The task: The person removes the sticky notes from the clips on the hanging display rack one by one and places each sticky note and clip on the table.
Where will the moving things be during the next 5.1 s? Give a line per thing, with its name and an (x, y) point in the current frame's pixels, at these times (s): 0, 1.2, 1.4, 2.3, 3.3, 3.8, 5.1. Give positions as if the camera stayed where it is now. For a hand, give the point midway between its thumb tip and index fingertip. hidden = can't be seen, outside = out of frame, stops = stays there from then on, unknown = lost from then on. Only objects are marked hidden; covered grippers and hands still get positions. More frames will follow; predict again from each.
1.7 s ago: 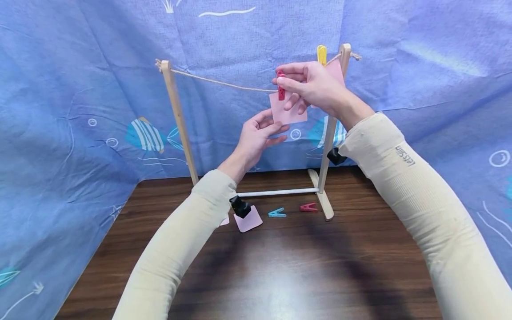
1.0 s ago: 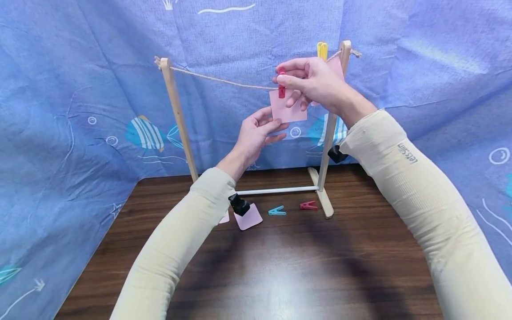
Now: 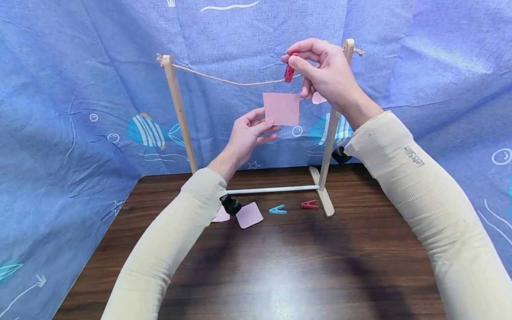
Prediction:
pink sticky note: (282, 109) (249, 153) (241, 164) (222, 202) (215, 234) (213, 237) (215, 241)
red clothespin: (290, 69) (305, 123) (308, 136) (307, 178) (308, 210) (316, 221) (314, 223)
left hand: (274, 113) (241, 154) (233, 163) (217, 197) (211, 230) (209, 232) (210, 235)
right hand: (291, 54) (310, 119) (316, 136) (316, 179) (316, 213) (320, 222) (320, 225)

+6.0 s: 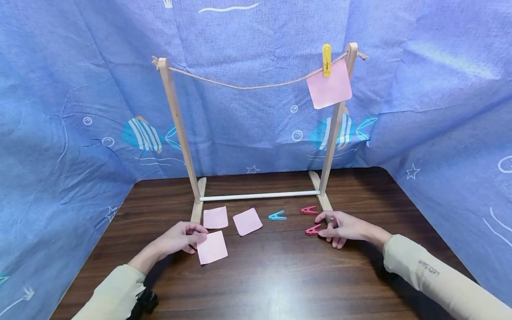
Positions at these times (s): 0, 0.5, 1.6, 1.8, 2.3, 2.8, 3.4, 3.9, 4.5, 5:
left hand: (206, 238) (200, 233) (211, 223) (218, 217) (228, 198) (238, 181) (253, 163) (267, 146) (273, 114) (294, 101)
right hand: (319, 230) (320, 224) (323, 204) (323, 198) (323, 183) (322, 168) (321, 143) (324, 126) (332, 78) (334, 52)

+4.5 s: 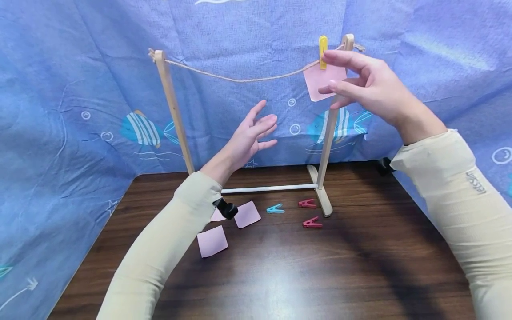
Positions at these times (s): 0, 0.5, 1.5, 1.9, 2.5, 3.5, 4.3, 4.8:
pink sticky note: (323, 80) (323, 80) (323, 80) (322, 82) (323, 84) (318, 84) (304, 89) (304, 93)
yellow clothespin: (323, 53) (323, 53) (324, 52) (322, 53) (323, 55) (315, 57) (302, 62) (307, 67)
left hand: (270, 108) (291, 94) (313, 87) (315, 87) (318, 89) (310, 90) (295, 93) (296, 97)
right hand: (328, 70) (330, 44) (326, 43) (325, 44) (325, 44) (319, 50) (307, 51) (305, 57)

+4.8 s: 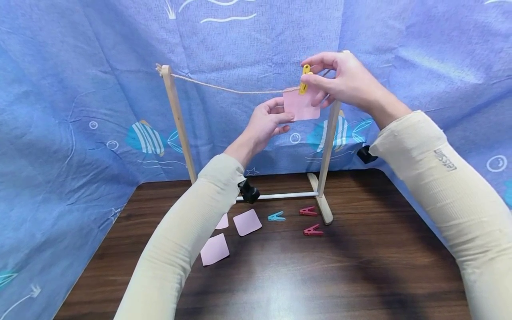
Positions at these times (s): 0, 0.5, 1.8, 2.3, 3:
pink sticky note: (302, 104) (300, 106) (299, 106) (296, 107) (280, 125)
yellow clothespin: (305, 79) (309, 85) (308, 83) (306, 86) (307, 98)
left hand: (295, 107) (293, 108) (292, 109) (288, 110) (271, 125)
right hand: (303, 71) (312, 86) (314, 81) (313, 83) (316, 98)

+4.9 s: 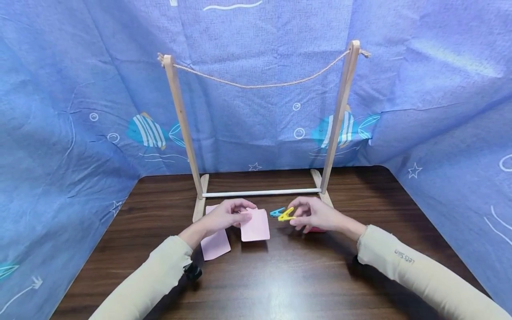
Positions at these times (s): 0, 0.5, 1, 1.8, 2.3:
pink sticky note: (255, 225) (255, 239) (253, 243) stops
yellow clothespin: (286, 215) (283, 231) (280, 237) stops
left hand: (253, 214) (255, 228) (253, 234) (254, 239) (254, 240)
right hand: (291, 219) (286, 231) (283, 239) stops

